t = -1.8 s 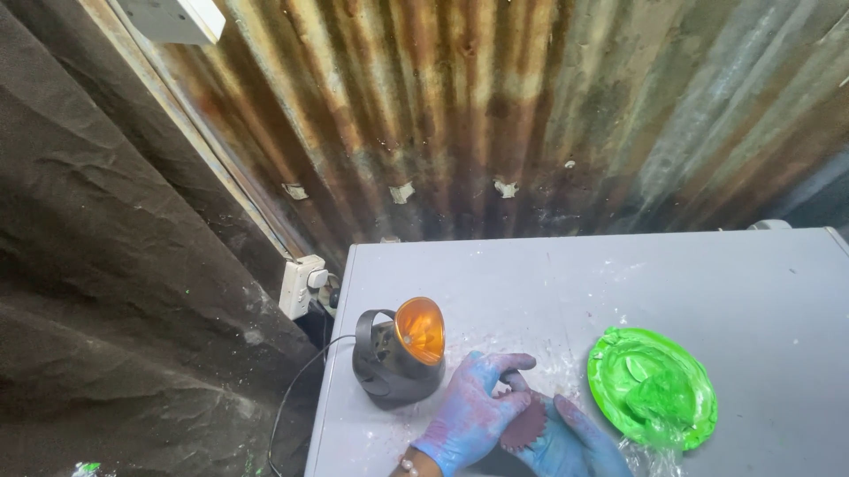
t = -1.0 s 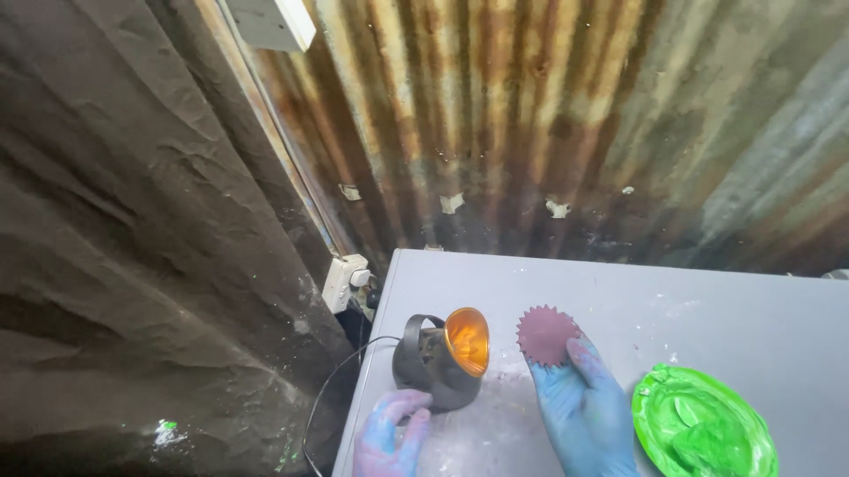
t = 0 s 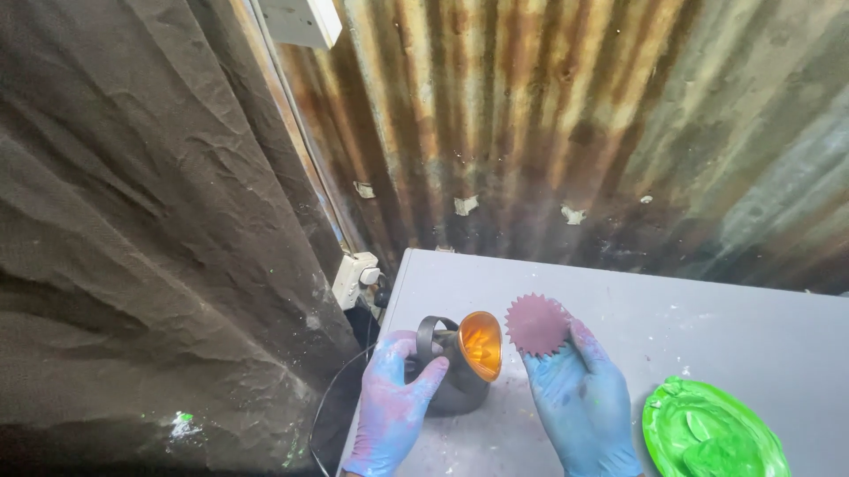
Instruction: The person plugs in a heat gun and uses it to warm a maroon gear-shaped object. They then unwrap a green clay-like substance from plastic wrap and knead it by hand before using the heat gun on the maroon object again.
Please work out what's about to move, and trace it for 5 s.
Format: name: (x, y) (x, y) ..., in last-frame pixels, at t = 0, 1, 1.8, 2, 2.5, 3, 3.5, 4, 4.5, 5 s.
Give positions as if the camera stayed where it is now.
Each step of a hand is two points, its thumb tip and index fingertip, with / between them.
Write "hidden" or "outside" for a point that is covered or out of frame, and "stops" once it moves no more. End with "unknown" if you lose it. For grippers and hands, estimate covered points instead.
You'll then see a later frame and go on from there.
maroon gear-shaped object: (537, 325) (535, 348) (599, 367) (592, 384) (568, 370) (540, 373) stops
black heat gun with copper-lined nozzle: (451, 364) (413, 377) (408, 373) (408, 371) (425, 379) (432, 380) stops
left hand: (442, 361)/(442, 360) (432, 384)/(426, 393) (420, 380)/(416, 390) (421, 381)/(418, 389) (454, 387)/(448, 392) (466, 392)/(459, 395) stops
right hand: (576, 329)/(554, 304) (580, 351)/(551, 327) (680, 383)/(609, 334) (671, 380)/(600, 338) (622, 359)/(574, 326) (590, 356)/(542, 329) stops

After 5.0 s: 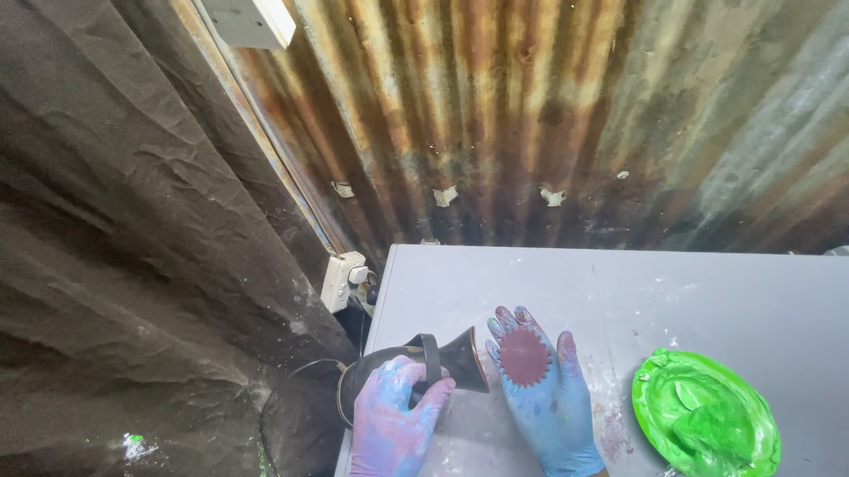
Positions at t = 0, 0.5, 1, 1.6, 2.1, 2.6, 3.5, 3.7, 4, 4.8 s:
maroon gear-shaped object: (524, 356) (523, 355) (524, 360) (519, 348) (522, 357) (520, 349) (523, 331) (522, 325) (519, 326) (534, 345)
right hand: (567, 333)/(521, 313) (567, 332)/(520, 311) (569, 336)/(522, 315) (563, 326)/(516, 306) (569, 333)/(520, 312) (565, 324)/(518, 304) (570, 304)/(518, 283) (569, 300)/(518, 280) (567, 301)/(513, 280) (572, 324)/(532, 299)

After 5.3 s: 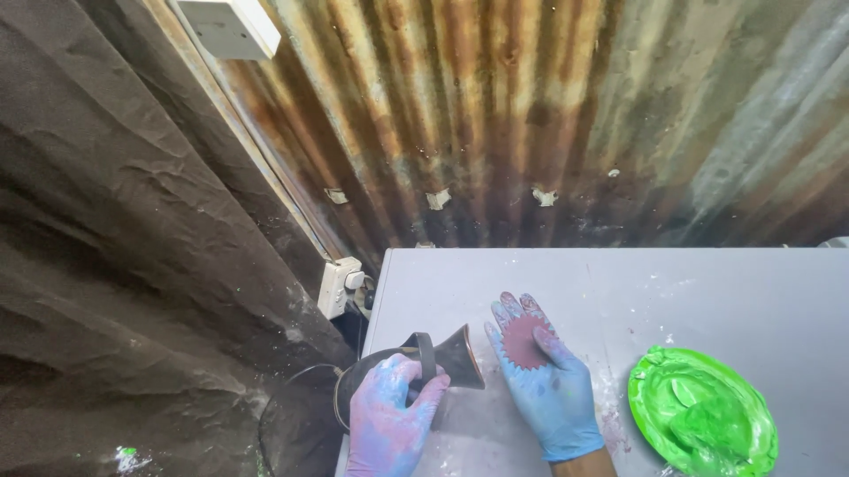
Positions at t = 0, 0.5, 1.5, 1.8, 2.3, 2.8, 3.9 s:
maroon gear-shaped object: (528, 342) (532, 341) (524, 334) (526, 348) (523, 330) (520, 325) (538, 343)
right hand: (537, 332)/(526, 297) (539, 330)/(530, 297) (529, 322)/(519, 289) (531, 334)/(519, 301) (528, 316)/(516, 286) (526, 311)/(513, 280) (545, 329)/(532, 297)

